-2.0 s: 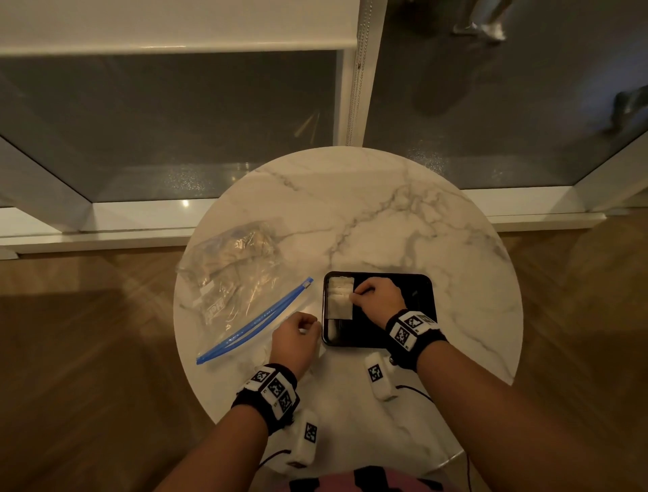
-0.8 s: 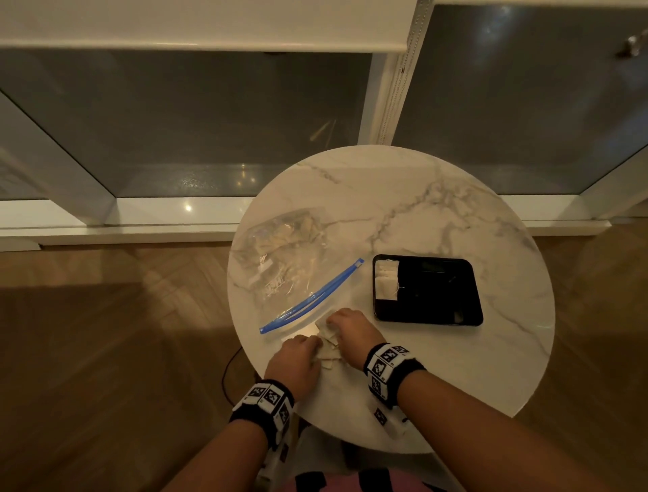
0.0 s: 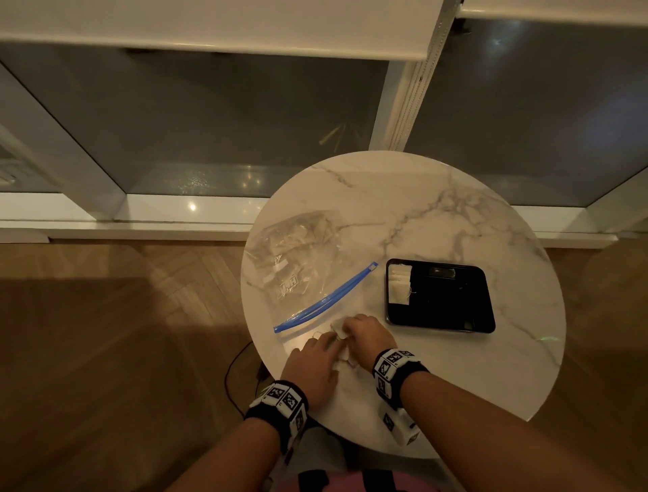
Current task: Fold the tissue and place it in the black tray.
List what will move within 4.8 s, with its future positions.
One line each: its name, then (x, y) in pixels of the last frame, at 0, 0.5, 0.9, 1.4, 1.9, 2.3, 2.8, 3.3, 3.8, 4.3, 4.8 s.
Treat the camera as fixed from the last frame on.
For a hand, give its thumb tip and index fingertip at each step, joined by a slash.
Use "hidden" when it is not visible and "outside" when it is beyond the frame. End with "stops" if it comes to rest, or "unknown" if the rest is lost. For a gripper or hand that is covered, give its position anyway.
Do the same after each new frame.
small white tissue pouch: (339, 328) (346, 322) (363, 308) (387, 299) (412, 309) (414, 306) (420, 297) (405, 298) stops
left hand: (336, 369)/(343, 338) (335, 357)/(339, 341) (350, 310)/(359, 314) (375, 299)/(378, 296) (398, 300)/(399, 293) (401, 300)/(406, 303) (390, 298)/(386, 291) (387, 309)/(380, 299) (386, 309)/(382, 301) (387, 308)/(382, 301) (372, 312)/(370, 305)
right hand: (350, 331)/(344, 328) (351, 315)/(351, 314) (369, 302)/(372, 302) (396, 293)/(397, 298) (411, 300)/(416, 306) (417, 307)/(425, 312) (426, 301)/(430, 304) (407, 302)/(417, 303) (408, 299)/(414, 295) (409, 295)/(412, 293) (417, 286)/(416, 284)

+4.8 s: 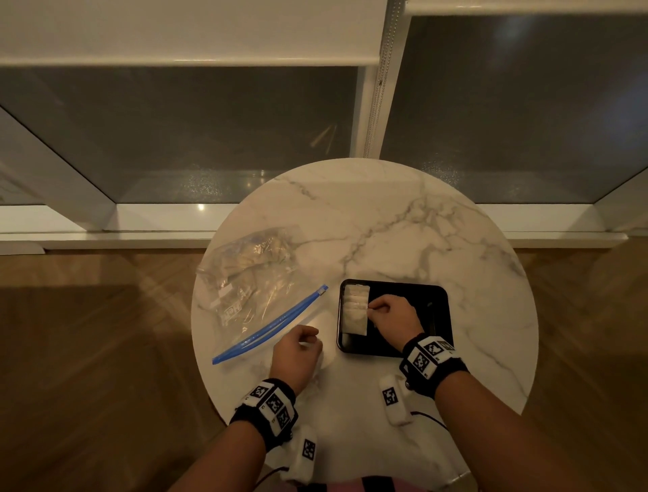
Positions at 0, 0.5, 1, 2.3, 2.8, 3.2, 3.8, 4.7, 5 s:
small white tissue pouch: hidden (291, 362) (284, 366) (295, 371) (308, 372) (317, 369) (329, 363) (360, 326) (367, 321)
left hand: (318, 339)/(318, 332) (265, 379)/(265, 375) (276, 390)/(272, 369) (286, 371)/(285, 375) (296, 368)/(300, 368) (307, 359)/(310, 365) (321, 352)/(326, 361) (358, 328)/(361, 336) (344, 323)/(341, 316)
right hand: (369, 311)/(368, 308) (318, 351)/(317, 349) (298, 379)/(290, 358) (302, 368)/(309, 370) (314, 363)/(314, 364) (320, 363)/(321, 367) (336, 358)/(334, 357) (368, 322)/(366, 316) (374, 324)/(374, 322)

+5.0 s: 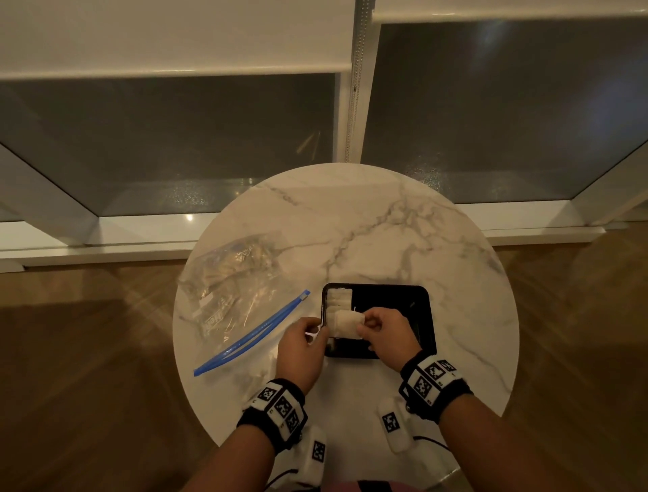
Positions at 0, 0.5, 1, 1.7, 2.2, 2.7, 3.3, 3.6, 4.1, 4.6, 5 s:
small white tissue pouch: (348, 324) (338, 332) (339, 334) (338, 334) (338, 331) (338, 332) (335, 336) stops
small white tissue pouch: hidden hidden hidden hidden hidden hidden (282, 372) (282, 372) (274, 374) (267, 375) (246, 371)
left hand: (326, 327)/(323, 320) (317, 341)/(317, 328) (317, 341)/(317, 327) (317, 342)/(318, 329) (318, 341)/(317, 330) (319, 341)/(316, 330) (273, 366)/(277, 365) (253, 387)/(251, 382) (259, 410)/(264, 387) (250, 404)/(254, 381) (231, 375)/(235, 374)
right hand: (356, 327)/(356, 325) (346, 338)/(349, 334) (345, 332)/(353, 322) (349, 330)/(353, 321) (347, 326)/(351, 318) (349, 325)/(353, 319) (335, 331)/(334, 329) (293, 368)/(293, 366) (284, 383)/(280, 370) (272, 367)/(270, 371) (256, 377)/(258, 378)

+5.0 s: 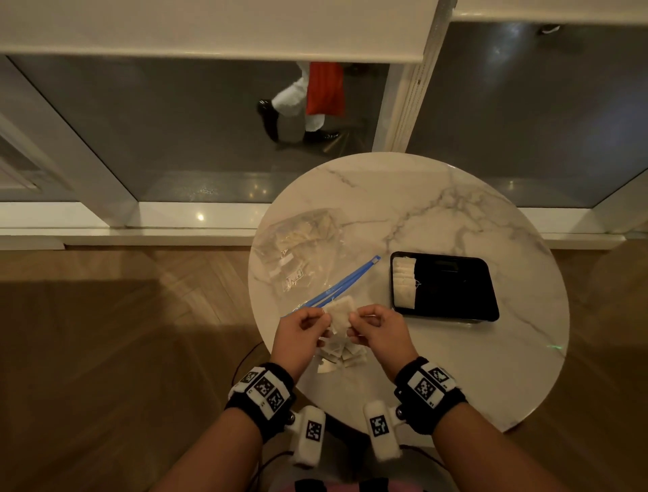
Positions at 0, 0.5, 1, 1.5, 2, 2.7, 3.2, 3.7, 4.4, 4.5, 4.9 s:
small white tissue pouch: (340, 313) (354, 297) (394, 309) (422, 289) (426, 303) (413, 298) (404, 303) stops
left hand: (326, 317)/(328, 317) (336, 292)/(337, 294) (381, 297)/(386, 299) (380, 293)/(386, 291) (419, 296)/(419, 295) (390, 294)/(385, 291) (392, 296)/(394, 297) (391, 298)/(394, 297) (391, 296)/(393, 296) (391, 296)/(392, 296) (368, 289)/(374, 298)
right hand: (351, 318)/(353, 319) (373, 295)/(372, 293) (400, 297)/(400, 300) (437, 286)/(439, 290) (428, 292)/(430, 297) (423, 290)/(425, 293) (412, 294)/(413, 296) (415, 300)/(422, 292) (419, 299)/(425, 289) (424, 298)/(428, 288) (423, 284)/(427, 282)

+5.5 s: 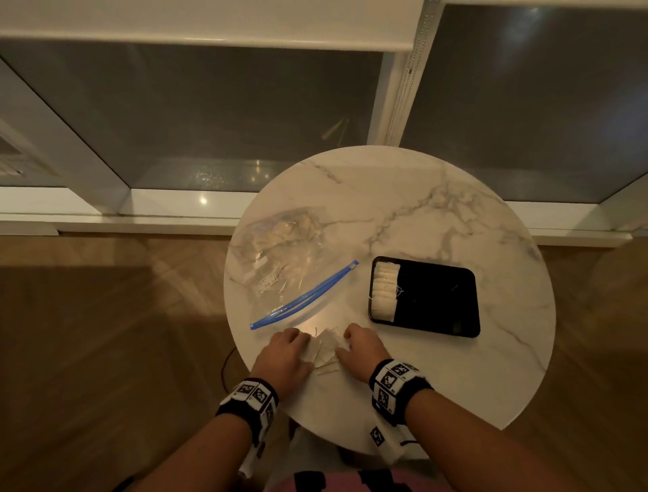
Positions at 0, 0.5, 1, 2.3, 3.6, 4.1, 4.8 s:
small white tissue pouch: hidden (326, 346) (329, 343) (333, 305) (386, 283) (405, 274) (384, 309)
small white tissue pouch: hidden (307, 338) (292, 328) (316, 296) (364, 278) (347, 293) (355, 302)
left hand: (314, 360)/(311, 334) (302, 343)/(307, 337) (285, 325)/(290, 318) (316, 303)/(321, 309) (368, 286)/(375, 285) (361, 295)/(355, 284) (372, 316)/(360, 301)
right hand: (337, 348)/(345, 338) (329, 349)/(341, 349) (336, 352)/(342, 352) (343, 304)/(341, 307) (383, 303)/(381, 287) (407, 284)/(408, 281) (396, 311)/(392, 303)

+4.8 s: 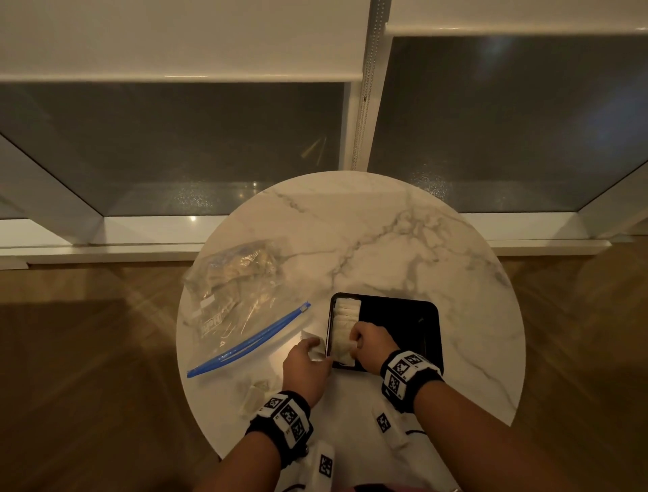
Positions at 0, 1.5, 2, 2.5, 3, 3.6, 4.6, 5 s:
small white tissue pouch: (314, 343) (313, 345) (314, 338) (316, 333) (317, 332) (316, 331) (355, 333) (380, 317)
left hand: (331, 359)/(320, 341) (332, 359)/(320, 342) (342, 342)/(320, 339) (346, 337)/(321, 336) (345, 339)/(320, 338) (328, 326)/(330, 340) (346, 334)/(350, 328) (330, 329)/(324, 321)
right hand: (356, 352)/(352, 344) (341, 339)/(341, 339) (357, 340)/(359, 343) (358, 341)/(357, 344) (362, 339)/(361, 339) (365, 338)/(357, 344) (362, 329)/(362, 327) (390, 319)/(389, 318)

